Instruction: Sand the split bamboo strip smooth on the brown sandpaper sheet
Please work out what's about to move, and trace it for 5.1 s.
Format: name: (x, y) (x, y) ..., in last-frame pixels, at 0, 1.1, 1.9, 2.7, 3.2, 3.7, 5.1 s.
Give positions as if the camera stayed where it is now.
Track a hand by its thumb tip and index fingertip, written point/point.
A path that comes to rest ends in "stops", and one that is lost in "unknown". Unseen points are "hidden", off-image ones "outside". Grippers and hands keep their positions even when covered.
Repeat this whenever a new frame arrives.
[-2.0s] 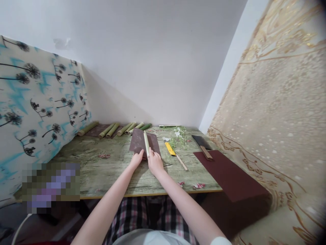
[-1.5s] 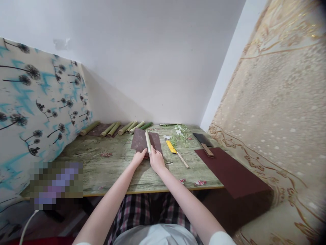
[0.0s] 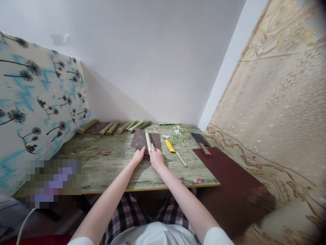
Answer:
right hand: (151, 151)/(152, 143) (152, 151)/(152, 143) (152, 151)/(153, 144) (150, 152)/(150, 145) (149, 154)/(147, 147) (150, 153)/(148, 148) (148, 152)/(151, 143)

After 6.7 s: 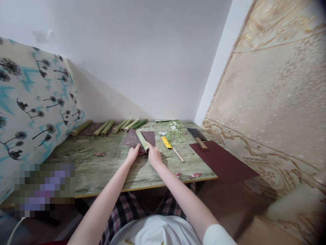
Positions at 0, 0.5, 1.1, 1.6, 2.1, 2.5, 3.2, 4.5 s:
right hand: (150, 150)/(146, 143) (150, 152)/(145, 145) (145, 152)/(145, 142) (146, 151)/(148, 140) (146, 150)/(147, 141) (146, 150)/(146, 141) (145, 151)/(145, 142) (144, 152)/(141, 145)

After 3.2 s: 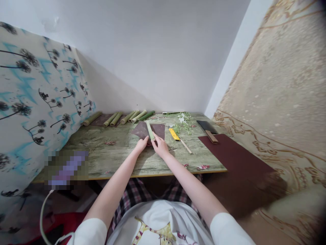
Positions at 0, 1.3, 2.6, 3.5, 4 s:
right hand: (153, 141)/(153, 133) (152, 142)/(149, 135) (152, 144)/(151, 135) (149, 145)/(149, 140) (151, 147)/(146, 140)

